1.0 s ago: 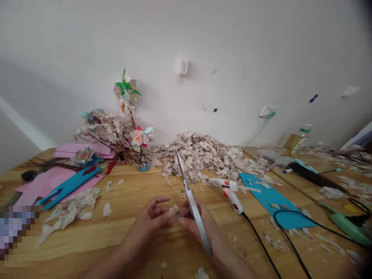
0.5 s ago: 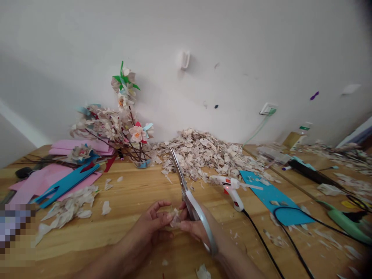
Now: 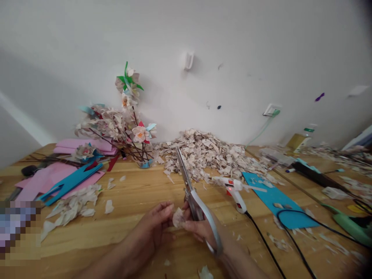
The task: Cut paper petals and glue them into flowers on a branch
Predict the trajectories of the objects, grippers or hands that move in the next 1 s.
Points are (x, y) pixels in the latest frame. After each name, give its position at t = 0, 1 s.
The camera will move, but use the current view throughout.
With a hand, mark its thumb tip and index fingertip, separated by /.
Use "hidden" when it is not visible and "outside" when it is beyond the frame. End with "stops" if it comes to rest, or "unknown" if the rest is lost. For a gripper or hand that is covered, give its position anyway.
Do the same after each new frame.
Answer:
left hand: (173, 207)/(175, 205) (174, 209)/(167, 201)
right hand: (182, 226)/(182, 209) (187, 219)/(185, 203)

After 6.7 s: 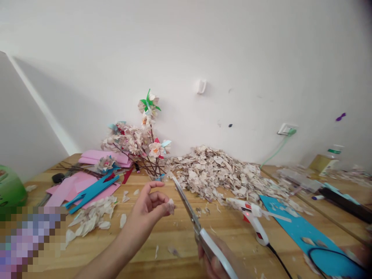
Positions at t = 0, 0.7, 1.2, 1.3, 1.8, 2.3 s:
scissors with grey-white handles: (199, 230) (203, 220) (209, 218) stops
small beige paper petal: (171, 206) hidden hidden hidden (193, 250) (195, 242)
left hand: (173, 202)/(165, 188) (191, 261)/(191, 231) (181, 278)/(195, 264) outside/(194, 274) (186, 250)/(189, 224) (183, 243)/(195, 229)
right hand: (194, 241)/(199, 254) (194, 258)/(196, 240) (195, 245)/(201, 234) (196, 244)/(202, 234) (198, 233)/(202, 234) (199, 238)/(200, 232)

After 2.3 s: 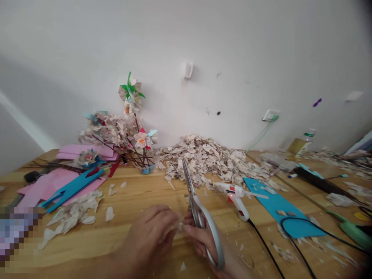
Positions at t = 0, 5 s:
small beige paper petal: (180, 227) (156, 187)
left hand: (168, 229)/(179, 215) (152, 190)/(150, 183)

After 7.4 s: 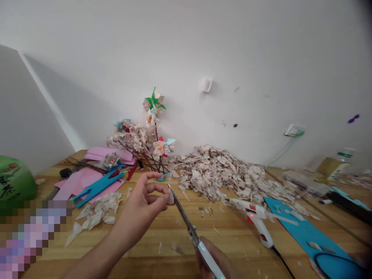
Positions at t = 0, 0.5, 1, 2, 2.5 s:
small beige paper petal: (170, 198) (190, 218) (202, 238) hidden hidden
left hand: (171, 192)/(162, 176) (186, 216)/(187, 217) (192, 235)/(195, 230) (190, 229)/(184, 213) (181, 240)/(188, 224)

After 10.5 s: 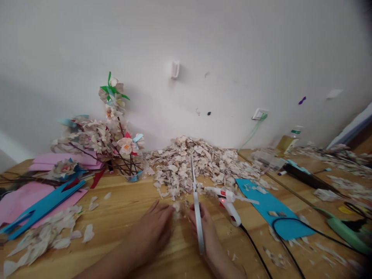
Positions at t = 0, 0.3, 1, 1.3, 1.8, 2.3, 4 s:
scissors with grey-white handles: (196, 200) (195, 200) (185, 204) (184, 206) (183, 207) (183, 209) (179, 212)
crumpled beige paper scrap: (176, 208) (171, 221) (165, 227) (166, 232) (167, 231) (166, 238) (164, 248)
left hand: (169, 227)/(177, 213) (163, 235)/(171, 212) (162, 227)/(158, 216) (166, 232)/(159, 219) (163, 235)/(158, 219) (150, 249)/(169, 243) (162, 231)/(154, 223)
right hand: (186, 208)/(190, 208) (186, 209)/(191, 209) (173, 228)/(180, 217) (173, 230)/(179, 218) (172, 231)/(179, 216) (169, 237)/(175, 227) (168, 251)/(173, 230)

